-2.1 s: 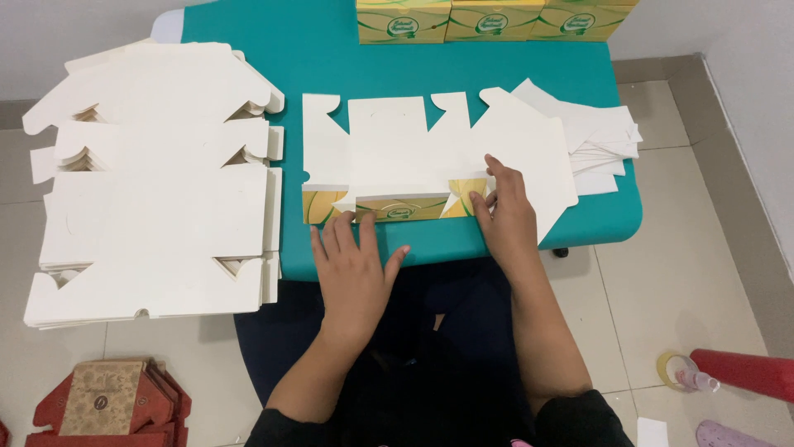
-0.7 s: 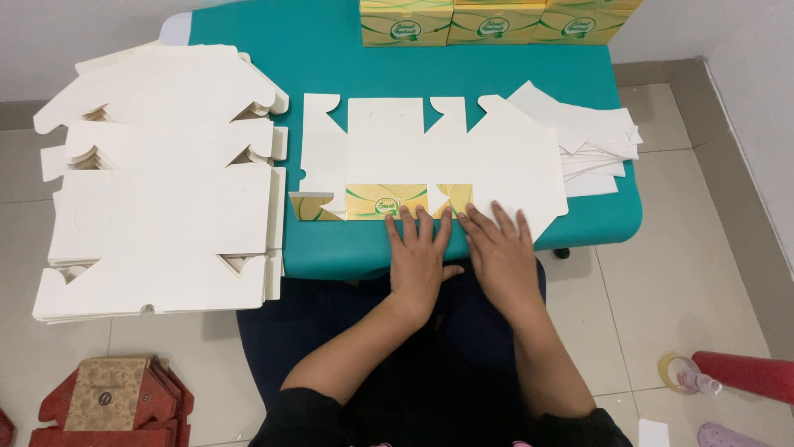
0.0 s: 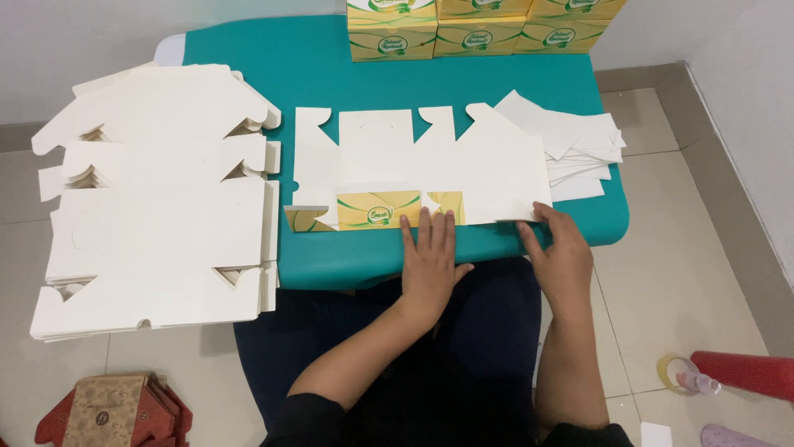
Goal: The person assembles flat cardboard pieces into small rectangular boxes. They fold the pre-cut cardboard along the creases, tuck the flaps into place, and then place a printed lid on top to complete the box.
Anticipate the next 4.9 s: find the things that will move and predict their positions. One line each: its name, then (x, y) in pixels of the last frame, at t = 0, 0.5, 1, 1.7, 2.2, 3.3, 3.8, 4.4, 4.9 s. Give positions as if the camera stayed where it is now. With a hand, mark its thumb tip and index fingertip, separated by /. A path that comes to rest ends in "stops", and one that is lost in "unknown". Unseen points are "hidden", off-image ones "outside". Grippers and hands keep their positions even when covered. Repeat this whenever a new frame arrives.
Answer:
yellow and white cardboard box: (417, 170) (418, 171) (418, 171) (418, 173) (411, 173) (414, 167) (418, 191) (376, 239) (424, 182)
left hand: (474, 267)/(453, 216) (480, 273)/(478, 218) (477, 269)/(477, 219) (478, 270)/(475, 220) (480, 271)/(477, 221) (487, 263)/(479, 230) (504, 268)/(502, 266) (288, 300)/(271, 302) (248, 234)/(243, 208)
right hand: (519, 225)/(535, 208) (491, 230)/(491, 218) (488, 235)/(484, 221) (524, 221)/(523, 208) (515, 209)/(524, 199) (525, 233)/(532, 220) (572, 254)/(565, 228) (453, 246)/(441, 204) (528, 181)/(509, 171)

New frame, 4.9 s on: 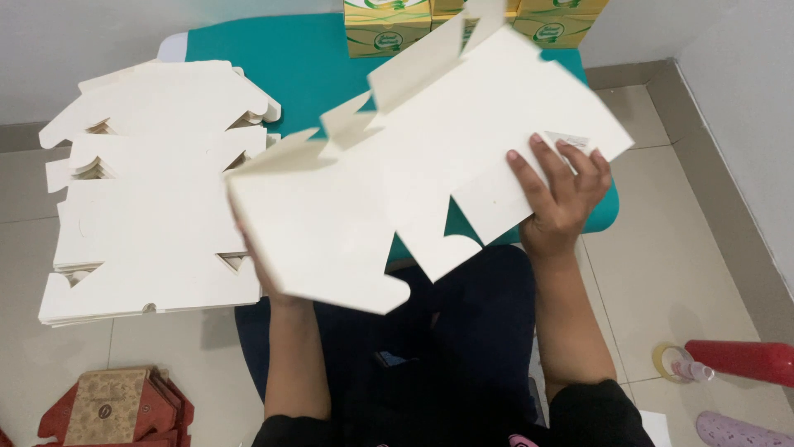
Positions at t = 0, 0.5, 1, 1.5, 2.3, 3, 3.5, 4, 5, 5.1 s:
yellow and white cardboard box: (422, 168) (439, 165) (435, 164) (436, 161) (441, 163) (439, 161) (439, 160) (439, 163) (420, 167) (420, 166)
left hand: (253, 219)/(248, 195) (327, 177)/(301, 151) (330, 214)/(318, 190) (332, 219)/(324, 199) (357, 224)/(342, 204) (363, 227)/(355, 201) (372, 240)/(348, 210) (421, 240)/(396, 198) (428, 274)/(395, 211) (428, 273)/(395, 210)
right hand: (521, 166)/(503, 156) (466, 237)/(496, 203) (368, 248)/(365, 211) (364, 188)/(372, 153) (388, 226)/(372, 209) (363, 234)/(367, 205) (407, 242)/(405, 209) (415, 230)/(414, 216) (416, 231)/(419, 209) (413, 224)/(419, 206)

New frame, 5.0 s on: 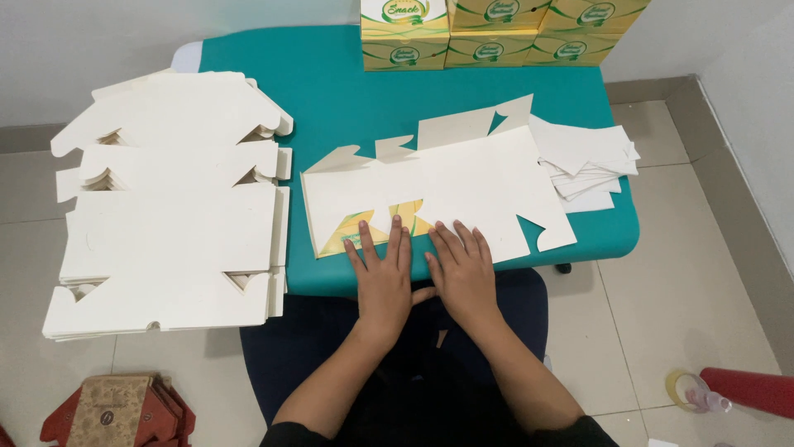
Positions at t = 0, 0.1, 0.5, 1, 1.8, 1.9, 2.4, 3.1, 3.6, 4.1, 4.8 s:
left hand: (437, 296)/(405, 230) (437, 295)/(405, 229) (439, 292)/(424, 226) (439, 294)/(420, 228) (452, 294)/(421, 239) (456, 293)/(427, 232) (454, 291)/(443, 234) (457, 296)/(435, 236) (455, 294)/(453, 229) (453, 293)/(454, 231) (469, 280)/(432, 231)
right hand: (426, 254)/(430, 230) (423, 246)/(430, 227) (440, 248)/(437, 226) (439, 265)/(437, 231) (469, 240)/(479, 214) (470, 225)/(488, 198) (454, 252)/(450, 236) (465, 247)/(457, 240) (485, 251)/(484, 239) (555, 267)/(551, 240) (535, 231)/(564, 206)

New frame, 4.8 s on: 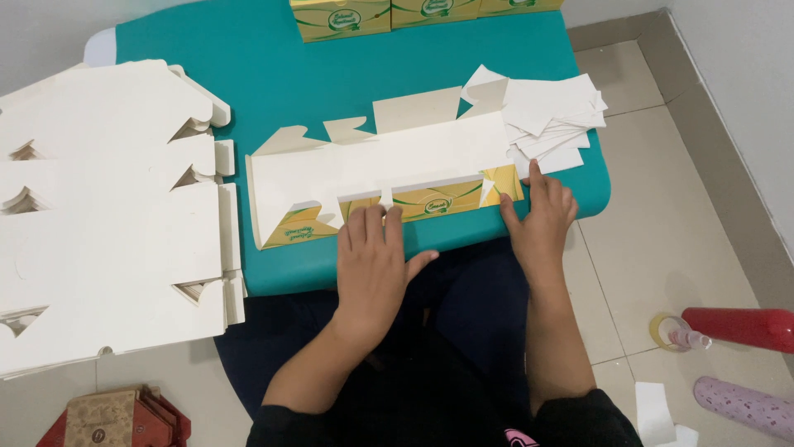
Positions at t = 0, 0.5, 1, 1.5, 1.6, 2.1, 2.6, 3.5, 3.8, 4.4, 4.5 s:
yellow and white cardboard box: (387, 165) (388, 165) (366, 173) (374, 167) (374, 167) (374, 168) (373, 167) (365, 166) (367, 166) (377, 160) (378, 160)
left hand: (438, 257)/(393, 210) (455, 156)/(417, 106) (460, 158)/(426, 108) (423, 208)/(436, 186) (421, 208)/(436, 188) (415, 209)/(432, 189) (416, 209)/(432, 185) (365, 243)/(329, 212) (370, 224)/(359, 218) (389, 207)/(383, 209) (389, 205)/(385, 208)
right hand: (505, 196)/(532, 166) (517, 195)/(524, 173) (480, 198)/(472, 173) (472, 191)/(464, 189) (477, 188)/(469, 187) (484, 187)/(469, 178) (478, 189)/(466, 190) (448, 199)/(447, 194) stops

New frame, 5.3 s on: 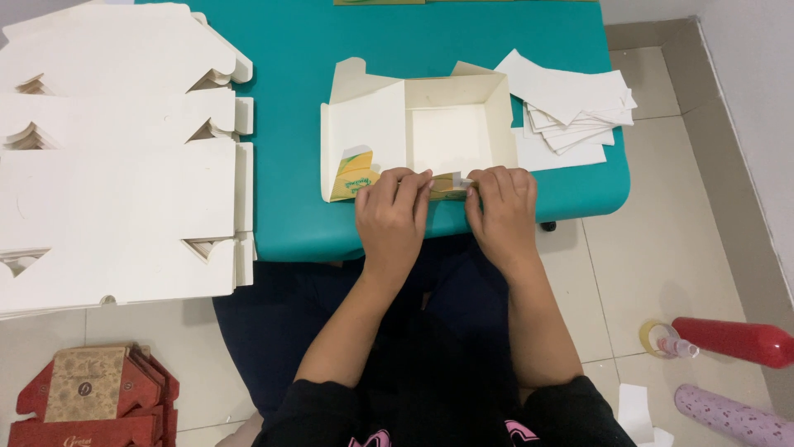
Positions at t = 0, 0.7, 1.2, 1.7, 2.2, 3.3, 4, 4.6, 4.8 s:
yellow and white cardboard box: (417, 133) (420, 134) (409, 123) (408, 149) (425, 132) (430, 120) stops
left hand: (430, 180)/(427, 178) (434, 184)/(446, 169) (435, 210)/(408, 182) (437, 238)/(407, 176) (391, 208)/(398, 200) (392, 181)/(392, 173) (395, 184)/(393, 175) (397, 181)/(397, 169) (397, 179)/(398, 163)
right hand: (471, 187)/(471, 182) (470, 186)/(470, 184) (481, 183)/(486, 154) (465, 223)/(455, 203) (426, 199)/(422, 195) (451, 166)/(444, 164) (420, 177)/(407, 163) (413, 180)/(398, 163) (409, 181)/(397, 160)

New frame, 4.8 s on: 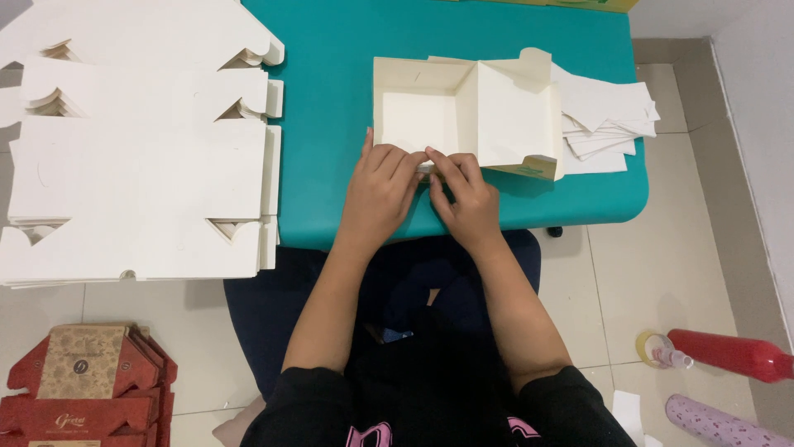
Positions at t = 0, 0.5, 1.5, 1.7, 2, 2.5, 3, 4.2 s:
yellow and white cardboard box: (466, 114) (460, 116) (448, 108) (443, 129) (432, 121) stops
white paper liner sheet: (595, 98) (595, 98) (595, 98) (595, 98) (595, 98) (595, 98) (582, 92) (429, 169)
left hand: (422, 171)/(426, 155) (404, 159)/(392, 143) (349, 157)/(334, 113) (359, 165)/(363, 123) (406, 199)/(393, 133) (421, 229)/(385, 146) stops
right hand: (435, 174)/(425, 152) (435, 175)/(426, 153) (459, 165)/(462, 175) (497, 128)/(491, 163) (475, 114)/(483, 147) (490, 165)/(467, 145) (582, 129)/(577, 112) (476, 164)/(455, 169)

